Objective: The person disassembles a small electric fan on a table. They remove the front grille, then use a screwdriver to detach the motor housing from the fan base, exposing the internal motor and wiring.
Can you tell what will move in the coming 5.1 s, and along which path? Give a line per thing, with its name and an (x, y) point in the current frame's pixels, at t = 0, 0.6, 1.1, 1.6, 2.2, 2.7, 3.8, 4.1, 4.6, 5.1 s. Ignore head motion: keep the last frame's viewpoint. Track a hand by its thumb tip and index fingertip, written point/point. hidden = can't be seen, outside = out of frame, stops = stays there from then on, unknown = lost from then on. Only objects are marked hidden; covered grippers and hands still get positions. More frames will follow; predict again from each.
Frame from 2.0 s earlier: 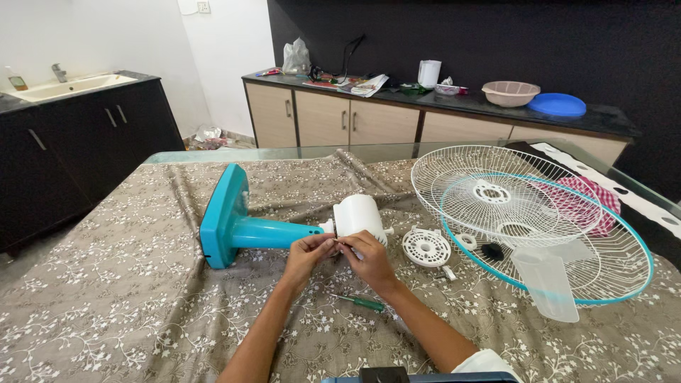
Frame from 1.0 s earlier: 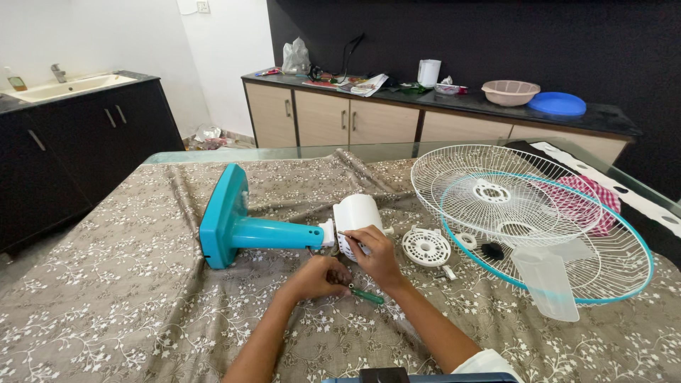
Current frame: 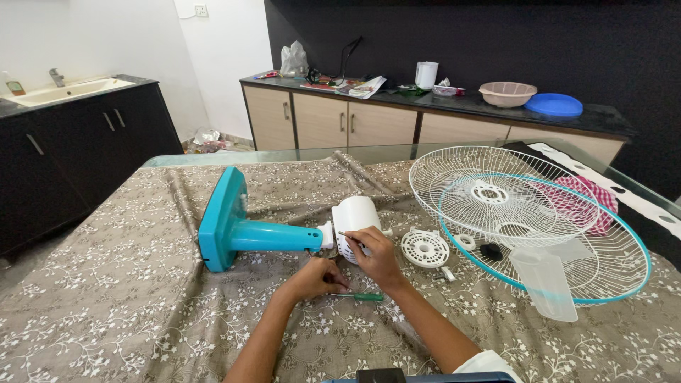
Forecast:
long metal bolt: (344, 234) (344, 233) (343, 238) (333, 249) (333, 248) (334, 244) (333, 246) (332, 248) (334, 245) (336, 243)
left hand: (342, 293)/(346, 285) (342, 296)/(341, 291) (319, 238)/(320, 234) (322, 237)/(325, 234) (326, 240)/(326, 243) (325, 239)/(332, 228) (313, 233)/(332, 219) (323, 238)/(329, 216) (315, 231)/(331, 217) (328, 240)/(325, 215)
right hand: (348, 241)/(347, 233) (348, 240)/(348, 233) (346, 245)/(346, 241) (336, 257)/(333, 250) (337, 259)/(335, 251) (336, 255)/(339, 249) (336, 256)/(334, 251) (334, 261)/(332, 254) (336, 255)/(335, 250) (338, 253)/(337, 251)

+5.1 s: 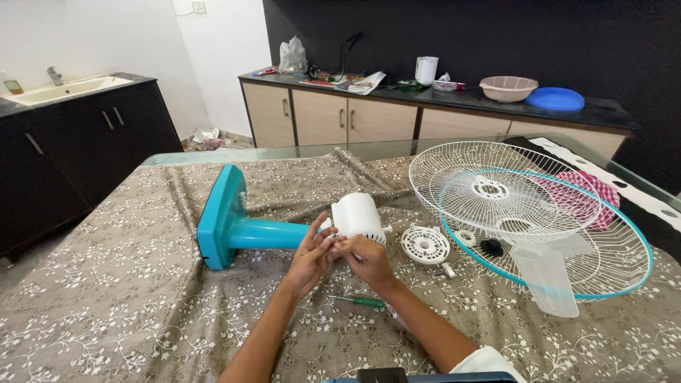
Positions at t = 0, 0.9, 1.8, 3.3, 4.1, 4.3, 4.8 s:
long metal bolt: (336, 242) (337, 243) (335, 241) (396, 219) hidden hidden hidden
left hand: (328, 238)/(326, 213) (329, 241)/(326, 214) (329, 241)/(325, 212) (297, 234)/(298, 221) (274, 233)/(281, 248) (274, 234)/(277, 248) (295, 231)/(304, 240)
right hand: (339, 252)/(338, 249) (338, 251)/(338, 249) (338, 251)/(337, 248) (400, 224)/(398, 219) (424, 271)/(422, 266) (424, 274)/(423, 269) (386, 225)/(393, 220)

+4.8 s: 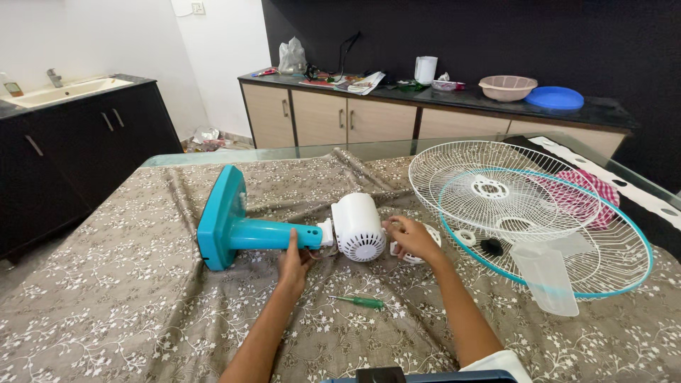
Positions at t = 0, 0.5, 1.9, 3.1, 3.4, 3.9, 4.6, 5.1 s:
teal fan base: (237, 227) (236, 227) (231, 225) (217, 221) (211, 222) (221, 225) stops
left hand: (293, 232)/(303, 241) (311, 234)/(316, 240) (301, 232)/(301, 230) (279, 226)/(282, 236) (274, 234)/(269, 239) (281, 243)/(254, 226) (331, 259)/(314, 233) (326, 250)/(314, 220)
right hand: (385, 225)/(391, 220) (384, 223)/(384, 232) (366, 234)/(381, 219) (362, 231)/(380, 223) (362, 231)/(379, 224) (361, 231)/(378, 223) (365, 228)/(374, 235) (360, 238)/(375, 216)

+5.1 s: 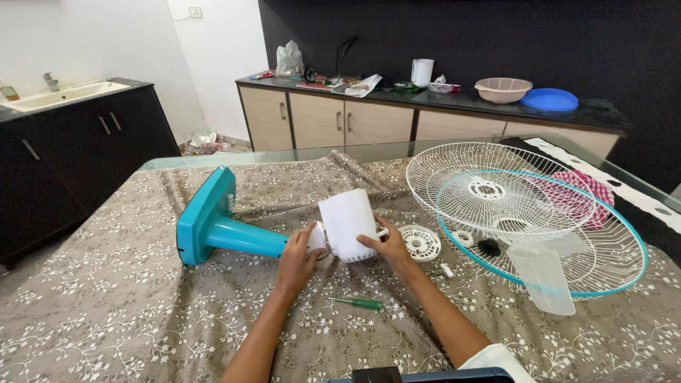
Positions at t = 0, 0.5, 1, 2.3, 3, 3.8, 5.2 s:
metal fan motor with white bracket: hidden (344, 223) (348, 230) (345, 220) (337, 224) (333, 225) (325, 223)
left hand: (324, 251)/(313, 222) (312, 246)/(310, 220) (313, 249)/(315, 227) (327, 253)/(319, 228) (328, 255)/(312, 236) (319, 252)/(306, 236) (312, 243)/(300, 232)
right hand: (359, 240)/(374, 217) (352, 263)/(366, 210) (354, 253)/(370, 212) (345, 244)/(369, 232) (341, 251)/(357, 239) (338, 253)/(355, 238) (340, 263)/(355, 207)

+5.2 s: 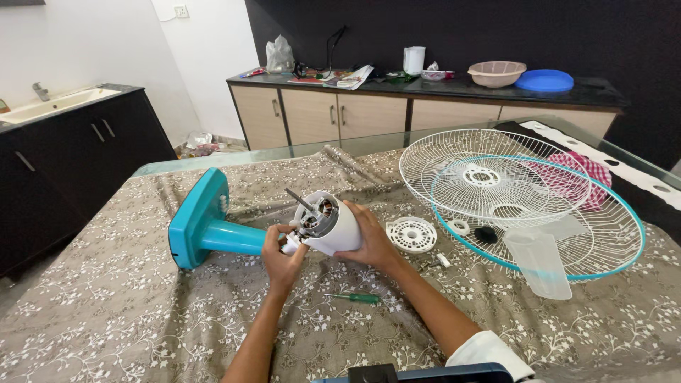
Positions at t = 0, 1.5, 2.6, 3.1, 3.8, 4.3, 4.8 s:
white motor housing: (334, 227) (324, 218) (332, 221) (332, 219) (340, 220) (364, 204) (366, 198)
metal fan motor with white bracket: (317, 219) (290, 212) (299, 216) (298, 214) (295, 215) (272, 210) (290, 213)
left hand: (305, 240)/(292, 230) (284, 235)/(281, 216) (302, 239)/(296, 214) (299, 233)/(289, 211) (285, 234)/(280, 213) (258, 231)/(251, 215) (275, 234)/(264, 216)
right hand: (334, 258)/(346, 201) (339, 252)/(351, 198) (344, 256)/(352, 207) (343, 249)/(358, 203) (353, 248)/(359, 200) (373, 229)/(385, 187) (371, 211)/(398, 206)

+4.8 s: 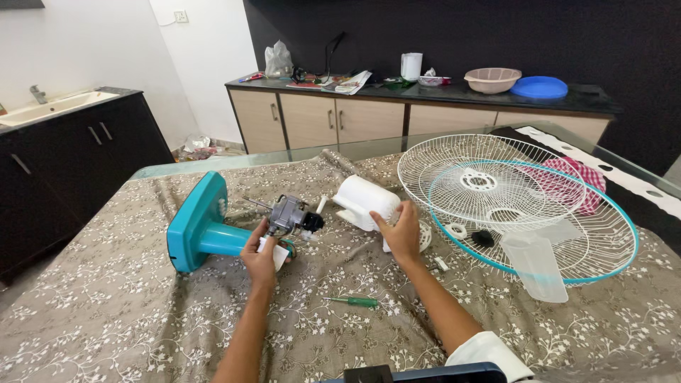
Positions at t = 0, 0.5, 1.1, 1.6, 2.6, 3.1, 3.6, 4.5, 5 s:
metal fan motor with white bracket: (291, 216) (317, 228) (331, 239) (331, 242) (326, 237) stops
left hand: (275, 237)/(265, 219) (297, 245)/(294, 224) (309, 246)/(308, 230) (312, 249)/(305, 238) (302, 238)/(294, 222) (322, 254)/(322, 251) stops
right hand: (370, 215)/(397, 210) (350, 225)/(354, 215) (351, 237)/(355, 243) (353, 236)/(355, 241) (343, 244)/(342, 244) (349, 241)/(349, 243) (346, 248)/(348, 247) (355, 248)/(353, 242) (352, 242)/(349, 246)

